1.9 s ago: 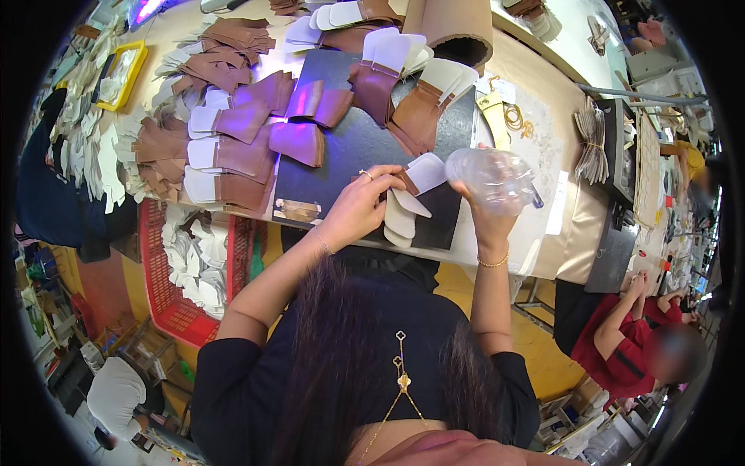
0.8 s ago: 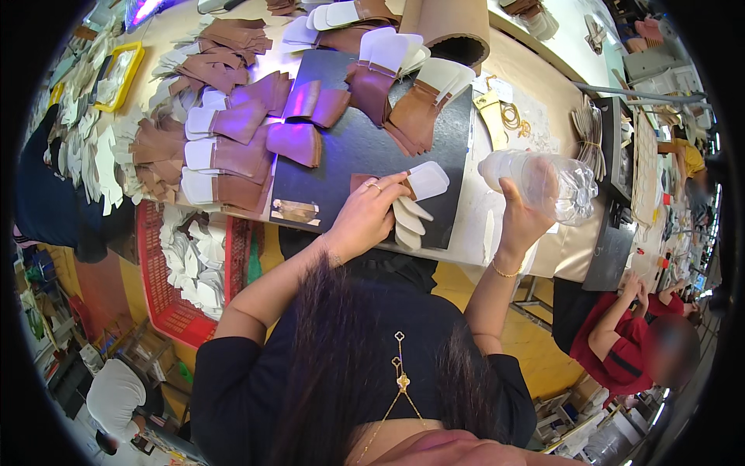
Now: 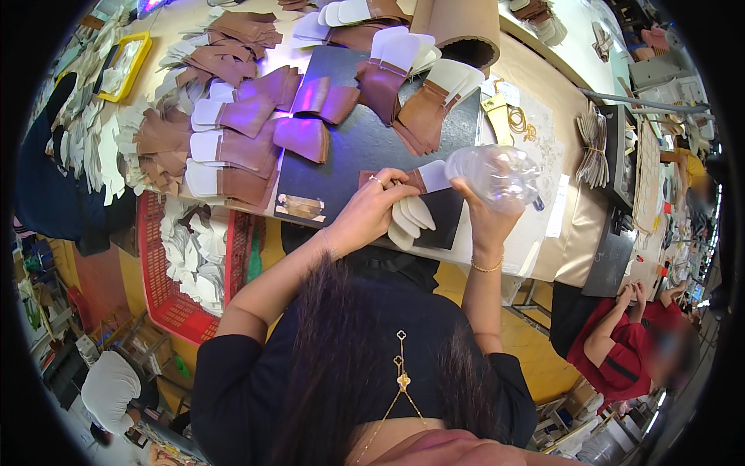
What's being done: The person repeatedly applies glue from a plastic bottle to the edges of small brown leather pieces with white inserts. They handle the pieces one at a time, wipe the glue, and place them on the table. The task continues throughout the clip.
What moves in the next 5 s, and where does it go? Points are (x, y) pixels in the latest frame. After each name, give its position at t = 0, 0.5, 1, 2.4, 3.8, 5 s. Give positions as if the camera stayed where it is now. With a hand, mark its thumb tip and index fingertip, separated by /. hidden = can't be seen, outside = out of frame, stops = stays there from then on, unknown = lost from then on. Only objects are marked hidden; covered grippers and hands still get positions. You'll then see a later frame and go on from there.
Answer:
clear plastic glue bottle: (494, 177) (454, 172) (512, 167) (544, 183) (523, 139) (526, 170)
stack of brown leather pieces with white ends: (407, 190) (405, 196) (412, 184) (219, 136) stops
stack of brown leather pieces with white ends: (433, 104) (433, 104) (433, 104) (433, 104) (447, 92) (408, 176)
left hand: (395, 205)/(415, 192) (395, 199)/(415, 189) (408, 198)/(416, 168) (317, 134)/(298, 112) (437, 104)/(438, 82) (400, 192)/(406, 163)
right hand: (442, 184)/(478, 160) (433, 174)/(468, 145) (468, 168)/(508, 150) (506, 178)/(546, 162) (550, 156)/(497, 119) (529, 191)/(516, 145)

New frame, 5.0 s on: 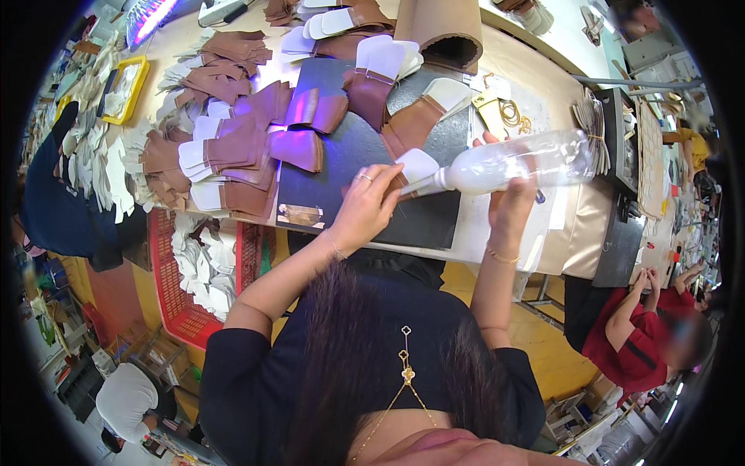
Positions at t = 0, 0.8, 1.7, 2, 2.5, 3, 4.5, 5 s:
clear plastic glue bottle: (518, 163) (461, 175) (452, 147) (547, 177) (417, 221) (462, 178) (508, 209) (462, 191)
stack of brown leather pieces with white ends: (402, 178) (396, 194) (402, 195) (404, 201) (377, 224) (393, 208) (407, 206) (406, 215)
left hand: (396, 195)/(399, 166) (400, 195)/(400, 175) (400, 201)/(400, 178) (397, 200)/(398, 192) (375, 205)/(383, 200) (381, 205)/(389, 200) (382, 213)/(404, 201) (386, 219)/(412, 205)
right hand: (520, 184)/(507, 139) (423, 191)/(454, 163) (416, 169)/(455, 142) (498, 171)/(541, 153) (398, 216)/(422, 178) (417, 189)/(443, 165) (455, 207)/(491, 179) (427, 196)/(464, 167)

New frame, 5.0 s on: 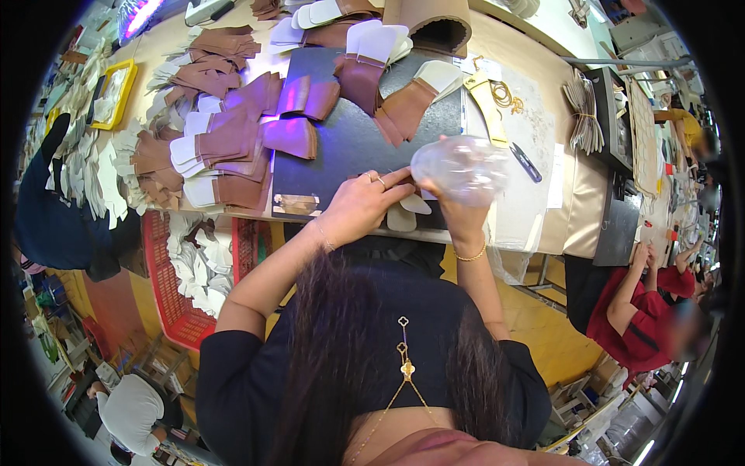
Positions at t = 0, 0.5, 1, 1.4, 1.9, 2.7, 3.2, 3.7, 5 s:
clear plastic glue bottle: (460, 170) (528, 172) (541, 180) (462, 193) (444, 181) (515, 173) (439, 201) (450, 180) (553, 164)
stack of brown leather pieces with white ends: (404, 198) (409, 191) (409, 189) (401, 195) (395, 198) (402, 193) (390, 209) (392, 205) (364, 182)
left hand: (384, 204)/(409, 188) (387, 201)/(413, 179) (388, 204)/(413, 181) (386, 209)/(402, 198) (391, 215)/(402, 193) (397, 213)/(408, 185) (392, 216)/(399, 201) (392, 215)/(400, 198) (364, 195)/(367, 167)
right hand: (425, 177)/(460, 147) (506, 179)/(527, 151) (526, 188)/(542, 155) (424, 202)/(457, 160) (418, 185)/(450, 150) (472, 178)/(514, 147) (406, 212)/(434, 165) (415, 189)/(449, 154) (530, 165)/(554, 145)

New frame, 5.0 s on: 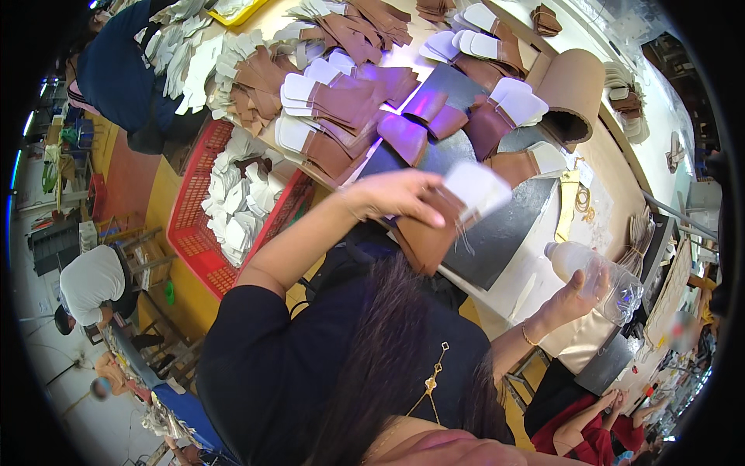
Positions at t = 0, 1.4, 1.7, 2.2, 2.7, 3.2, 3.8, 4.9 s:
clear plastic glue bottle: (595, 280) (591, 296) (575, 281) (584, 242) (528, 206) (598, 229) (528, 241) (602, 234)
stack of brown leather pieces with white ends: (445, 212) (359, 83) stops
stack of brown leather pieces with white ends: (521, 165) (495, 182) (483, 202) (478, 204) (471, 202) (483, 204) stops
left hand: (441, 223)/(452, 200) (478, 252)/(500, 208) (464, 243)/(483, 208) (469, 208)/(475, 188) (470, 210)/(477, 188) (467, 214)/(479, 197) (456, 209)/(465, 208) (455, 208)/(477, 196)
right hand: (579, 271)/(602, 264) (573, 292)/(600, 274) (547, 275)/(584, 250) (543, 222)/(580, 210) (502, 197)/(535, 176) (558, 211)/(598, 205) (510, 220)/(535, 201) (570, 216)/(605, 214)

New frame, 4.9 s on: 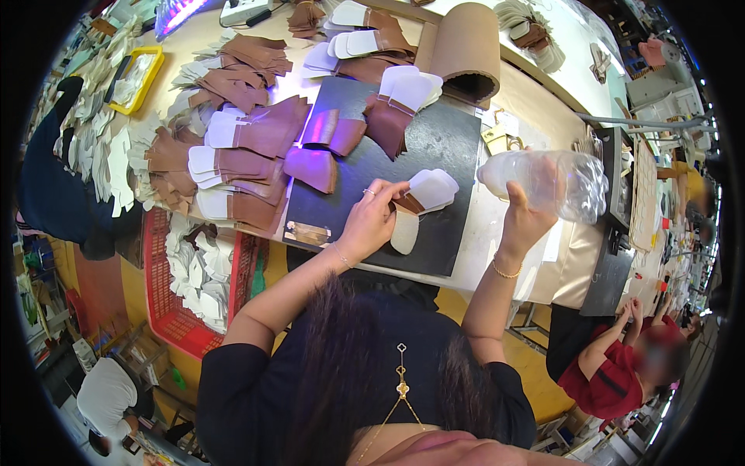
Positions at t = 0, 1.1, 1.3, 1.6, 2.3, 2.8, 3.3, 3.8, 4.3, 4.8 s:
clear plastic glue bottle: (542, 182) (472, 218) (449, 197) (531, 198) (453, 192) (487, 146) (529, 161) (438, 243) (460, 202) (524, 181)
left hand: (390, 211)/(405, 192) (391, 216)/(399, 212) (390, 216)/(400, 210) (395, 218)/(402, 210) (395, 223)/(406, 215) (391, 215)/(403, 204) (394, 219)/(407, 205) (392, 223)/(408, 215) (398, 224)/(409, 208) (401, 224)/(412, 211)
right hand: (501, 179)/(540, 160) (430, 210)/(453, 175) (416, 202)/(443, 166) (479, 190)/(529, 164) (437, 190)/(460, 158) (436, 166)/(463, 147) (480, 166)/(518, 147) (428, 226)/(454, 194) (445, 191)/(468, 163) (481, 179)/(518, 162)

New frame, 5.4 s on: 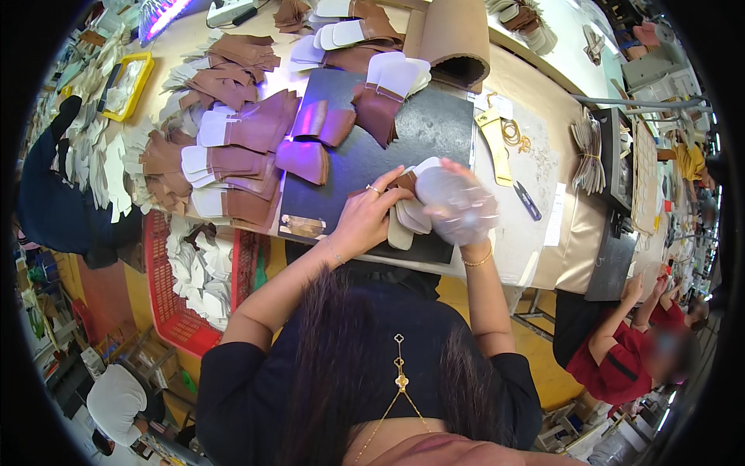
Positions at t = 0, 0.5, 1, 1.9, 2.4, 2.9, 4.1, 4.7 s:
clear plastic glue bottle: (456, 204) (489, 150) (518, 150) (522, 174) (497, 175) (506, 173) (528, 173) (520, 176)
left hand: (395, 213)/(405, 196) (401, 215)/(409, 197) (400, 217)/(410, 198) (407, 222)/(413, 203) (407, 220)/(413, 196) (405, 223)/(413, 200) (401, 215)/(415, 177) (404, 225)/(411, 194)
right hand: (437, 188)/(459, 157) (450, 163)/(478, 141) (476, 154)/(506, 137) (479, 176)/(520, 151) (452, 185)/(489, 150) (458, 176)/(491, 152) (488, 171)/(526, 152) (482, 178)/(519, 152)

